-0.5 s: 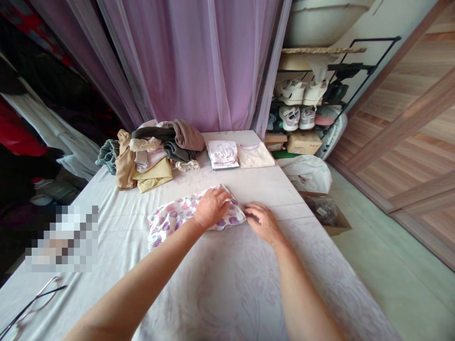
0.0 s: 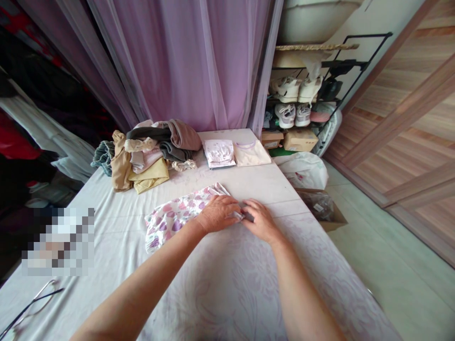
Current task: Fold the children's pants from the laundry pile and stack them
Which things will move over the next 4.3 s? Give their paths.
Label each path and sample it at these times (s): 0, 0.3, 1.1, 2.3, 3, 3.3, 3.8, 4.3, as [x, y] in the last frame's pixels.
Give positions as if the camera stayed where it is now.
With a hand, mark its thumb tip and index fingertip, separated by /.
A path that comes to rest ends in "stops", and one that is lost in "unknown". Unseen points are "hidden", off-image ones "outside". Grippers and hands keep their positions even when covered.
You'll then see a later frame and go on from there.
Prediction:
left hand: [236, 219]/[240, 214] [239, 222]/[239, 222] [234, 214]/[226, 218] [231, 209]/[232, 211] [231, 209]/[233, 211] [229, 209]/[232, 210] [229, 208]/[231, 206] [224, 207]/[222, 207]
right hand: [244, 218]/[238, 213] [245, 217]/[241, 212] [244, 215]/[241, 215] [237, 210]/[234, 214] [234, 211]/[231, 208] [235, 210]/[231, 208] [236, 209]/[232, 211] [240, 212]/[239, 212]

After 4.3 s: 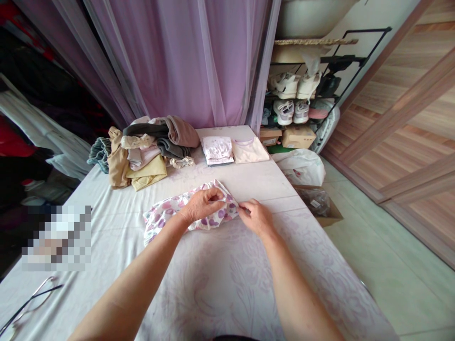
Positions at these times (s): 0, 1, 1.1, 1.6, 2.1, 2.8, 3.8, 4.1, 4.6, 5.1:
white children's pants with pink and purple hearts: [188, 207] [188, 208] [188, 208] [189, 208] [188, 209] [188, 208] [200, 214] [202, 216] [203, 215] [203, 202]
left hand: [222, 203]/[220, 204] [230, 212]/[231, 213] [230, 212]/[231, 212] [234, 211]/[231, 211] [232, 210]/[231, 210] [229, 205]/[229, 204] [210, 188]/[212, 187] [211, 192]/[211, 194] [215, 189]/[214, 192] [203, 166]/[196, 166]
right hand: [238, 208]/[236, 208] [238, 212]/[235, 206] [238, 211]/[236, 206] [239, 208]/[235, 206] [237, 207]/[236, 206] [234, 204]/[233, 205] [241, 217]/[243, 221] [242, 217]/[243, 220] [243, 217]/[245, 220] [251, 181]/[250, 183]

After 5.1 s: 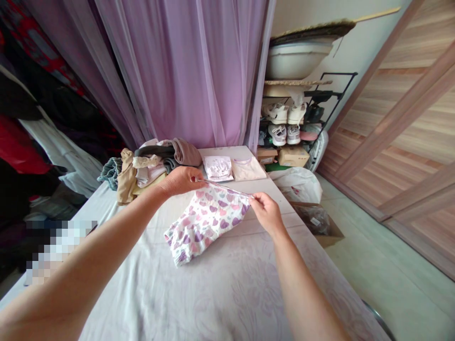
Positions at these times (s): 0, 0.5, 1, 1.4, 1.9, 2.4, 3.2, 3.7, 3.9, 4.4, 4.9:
white children's pants with pink and purple hearts: [206, 218] [206, 173] [144, 181] [195, 219] [195, 218] [194, 217] [198, 219] stops
left hand: [206, 184]/[200, 184] [173, 152]/[175, 152] [148, 130]/[148, 130] [219, 191]/[221, 190] [225, 199]/[224, 192] [219, 197]/[223, 193] [213, 197]/[221, 194] [216, 197]/[221, 196] [214, 190]/[217, 193] [218, 201]/[221, 193] [219, 198]/[222, 193]
right hand: [249, 198]/[250, 201] [232, 143]/[234, 144] [175, 180]/[179, 186] [233, 226]/[235, 233] [239, 234]/[240, 237] stops

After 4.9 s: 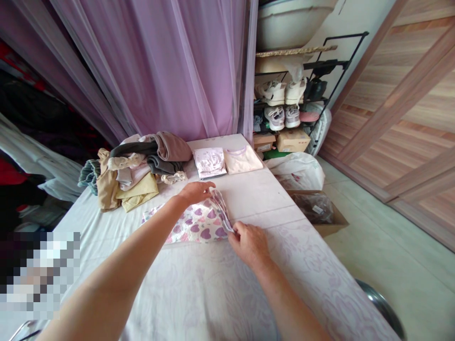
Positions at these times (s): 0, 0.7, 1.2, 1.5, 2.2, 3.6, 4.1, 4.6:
left hand: [210, 195]/[214, 190] [209, 199]/[213, 194] [217, 187]/[216, 189] [225, 190]/[223, 192] [218, 191]/[220, 189] [231, 219]/[228, 194] [231, 220]/[227, 195] [212, 215]/[213, 201]
right hand: [233, 232]/[236, 236] [233, 233]/[234, 235] [236, 231]/[237, 235] [238, 231]/[240, 234] [239, 232]/[234, 227] [231, 204]/[230, 197] [232, 188]/[228, 183] [225, 194]/[221, 191]

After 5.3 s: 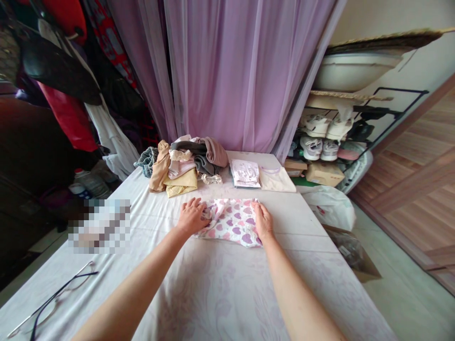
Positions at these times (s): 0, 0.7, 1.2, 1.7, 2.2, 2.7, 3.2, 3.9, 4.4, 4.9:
left hand: [208, 220]/[207, 208] [207, 227]/[201, 227] [208, 215]/[205, 210] [197, 204]/[191, 201] [197, 208]/[193, 205] [193, 200]/[192, 197] [199, 199]/[201, 193] [221, 217]/[224, 209] stops
right hand: [256, 203]/[249, 203] [255, 203]/[249, 204] [254, 203]/[248, 204] [248, 208]/[245, 204] [248, 210]/[243, 206] [248, 210]/[243, 206] [247, 210]/[242, 207] [245, 210]/[241, 209] [257, 239]/[251, 237] [241, 246]/[240, 234]

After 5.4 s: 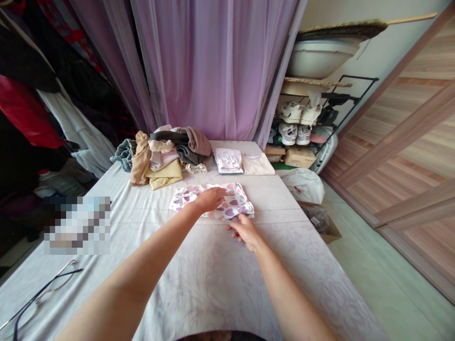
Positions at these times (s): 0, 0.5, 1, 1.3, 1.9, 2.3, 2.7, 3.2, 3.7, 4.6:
left hand: [222, 199]/[228, 196] [230, 213]/[233, 202] [232, 221]/[233, 200] [233, 221]/[234, 200] [240, 223]/[235, 201] [240, 223]/[236, 200] [211, 208]/[211, 199] [183, 204]/[180, 203] [181, 199]/[179, 198] [187, 196]/[188, 191]
right hand: [228, 222]/[229, 217] [230, 231]/[228, 229] [244, 218]/[242, 220] [249, 211]/[249, 216] [250, 198]/[249, 196] [239, 192]/[233, 186] [227, 201]/[225, 194] [226, 202]/[224, 197] stops

